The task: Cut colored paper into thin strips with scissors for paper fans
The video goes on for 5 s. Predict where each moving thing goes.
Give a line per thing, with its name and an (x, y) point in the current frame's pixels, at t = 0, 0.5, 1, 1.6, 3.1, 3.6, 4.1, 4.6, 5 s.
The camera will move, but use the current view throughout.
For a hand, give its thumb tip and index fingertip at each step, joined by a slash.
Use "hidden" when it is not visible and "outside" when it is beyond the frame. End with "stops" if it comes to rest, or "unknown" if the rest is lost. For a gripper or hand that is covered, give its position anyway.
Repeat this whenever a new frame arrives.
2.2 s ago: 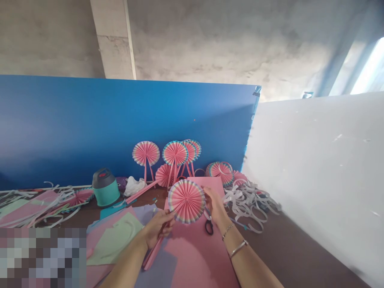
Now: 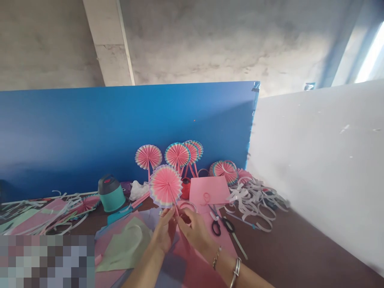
pink pleated paper fan with pale rim: (166, 187) (165, 189) (149, 189) (137, 192) (159, 190) (162, 191) (128, 189) (160, 188) (167, 186)
left hand: (176, 207)/(176, 209) (179, 209)/(180, 211) (169, 203)/(167, 207) (161, 200)/(160, 200) (176, 209)/(175, 209) (173, 208)/(169, 215) (149, 199)/(147, 199) (168, 207)/(169, 209) (175, 207)/(176, 208)
right hand: (177, 216)/(175, 219) (179, 214)/(179, 221) (179, 217)/(175, 225) (182, 216)/(179, 217) (177, 220)/(179, 229) (177, 217)/(177, 230) (178, 224)/(176, 231) (174, 221)/(170, 224) (175, 222)/(174, 222)

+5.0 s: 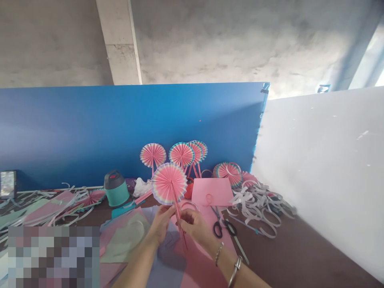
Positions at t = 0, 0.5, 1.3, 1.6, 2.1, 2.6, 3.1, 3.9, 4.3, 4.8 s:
pink pleated paper fan with pale rim: (170, 185) (166, 186) (170, 181) (145, 168) (160, 159) (166, 158) stops
left hand: (177, 206)/(179, 207) (177, 208)/(174, 210) (179, 204)/(180, 204) (158, 191)/(159, 192) (163, 178)/(165, 181) (166, 176)/(167, 177) (165, 181)/(163, 180) (153, 186)/(154, 187) (154, 192)/(157, 189) (148, 187)/(151, 184)
right hand: (177, 221)/(176, 221) (179, 216)/(181, 218) (181, 212)/(179, 213) (184, 211)/(181, 212) (184, 217)/(180, 217) (184, 219)/(179, 218) (184, 220)/(179, 219) stops

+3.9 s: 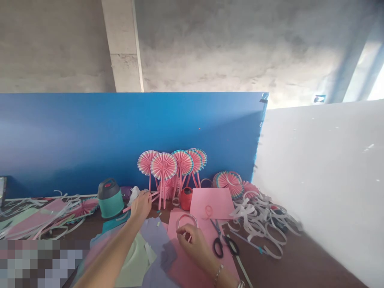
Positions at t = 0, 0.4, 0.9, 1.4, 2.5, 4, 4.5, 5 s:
pink pleated paper fan with pale rim: (164, 168) (164, 168) (164, 168) (164, 168) (158, 166) (177, 166) (170, 164) (162, 165)
pink pleated paper fan with pale rim: (169, 187) (169, 186) (167, 186) (168, 186) (158, 192) (154, 171) (157, 161) (151, 160)
left hand: (150, 196)/(151, 197) (151, 202)/(153, 199) (144, 196)/(148, 194) (156, 193)/(148, 195) (150, 199)/(152, 204) (157, 191)/(159, 192) (161, 180)/(161, 177) (159, 185)/(158, 183)
right hand: (181, 236)/(175, 235) (182, 236)/(176, 235) (182, 237)/(175, 236) (182, 239)/(175, 237) (170, 192)/(168, 194) (180, 194)/(178, 198) (174, 190)/(173, 191) (165, 188)/(166, 187)

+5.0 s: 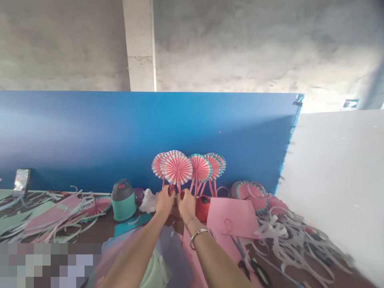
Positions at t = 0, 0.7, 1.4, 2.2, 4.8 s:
pink paper sheet: (195, 260) (195, 260) (195, 260) outside (237, 276)
thin tape roll: (201, 240) (201, 240) (192, 239) (186, 240) (186, 240)
black-handled scissors: (248, 261) (248, 261) (249, 274) (259, 257) (259, 257)
left hand: (172, 190)/(171, 188) (170, 208)/(172, 198) (191, 246)/(194, 248) outside/(217, 258) unknown
right hand: (179, 194)/(180, 193) (199, 221)/(194, 218) (236, 246)/(229, 239) (220, 253)/(216, 237) (223, 252)/(208, 243)

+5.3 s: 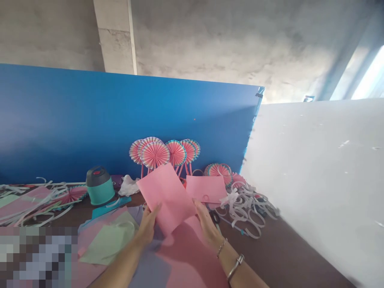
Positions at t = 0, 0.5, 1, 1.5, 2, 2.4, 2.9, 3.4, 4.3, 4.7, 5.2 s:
pink paper sheet: (167, 198) (172, 209) (176, 211) (179, 213) (183, 218) (186, 234) (185, 231) (185, 231) (185, 220) (184, 219) (186, 210)
left hand: (162, 202)/(161, 197) (162, 205)/(167, 205) (168, 209)/(168, 199) (169, 209)/(170, 202) (166, 206)/(171, 204) (166, 208)/(168, 207) (166, 208)/(164, 208) (166, 209)/(165, 207) (171, 211)/(172, 202) (170, 210)/(170, 204) (176, 215)/(179, 211)
right hand: (193, 205)/(184, 199) (188, 207)/(183, 207) (185, 212)/(187, 214) (190, 204)/(200, 214) (192, 204)/(199, 212) (193, 216)/(199, 222) (197, 211)/(199, 216) (197, 210)/(198, 215) (198, 203)/(199, 209) (197, 204)/(198, 210) (200, 198)/(199, 205)

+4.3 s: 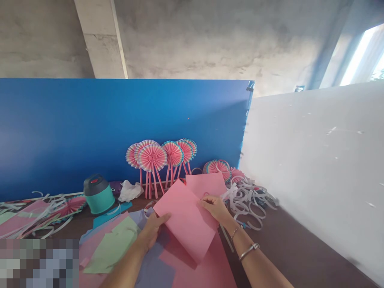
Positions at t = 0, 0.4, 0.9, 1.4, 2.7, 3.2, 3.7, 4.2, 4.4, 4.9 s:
pink paper sheet: (187, 219) (186, 218) (187, 210) (186, 203) (181, 198) (184, 195) (184, 193) (190, 210) (187, 213) (189, 221)
left hand: (172, 213)/(172, 203) (171, 211)/(171, 205) (178, 215)/(181, 211) (180, 220)/(181, 214) (174, 212)/(174, 207) (179, 220)/(179, 212) (180, 217)/(177, 214) (175, 211)/(179, 215) (171, 207)/(175, 215) (169, 205)/(174, 210)
right hand: (199, 202)/(200, 207) (198, 202)/(199, 208) (200, 196)/(200, 203) (202, 195)/(201, 202) (198, 205)/(208, 212) (198, 202)/(206, 209) (198, 200)/(203, 207) (199, 199)/(200, 206) (197, 203)/(198, 208) (197, 202)/(200, 210)

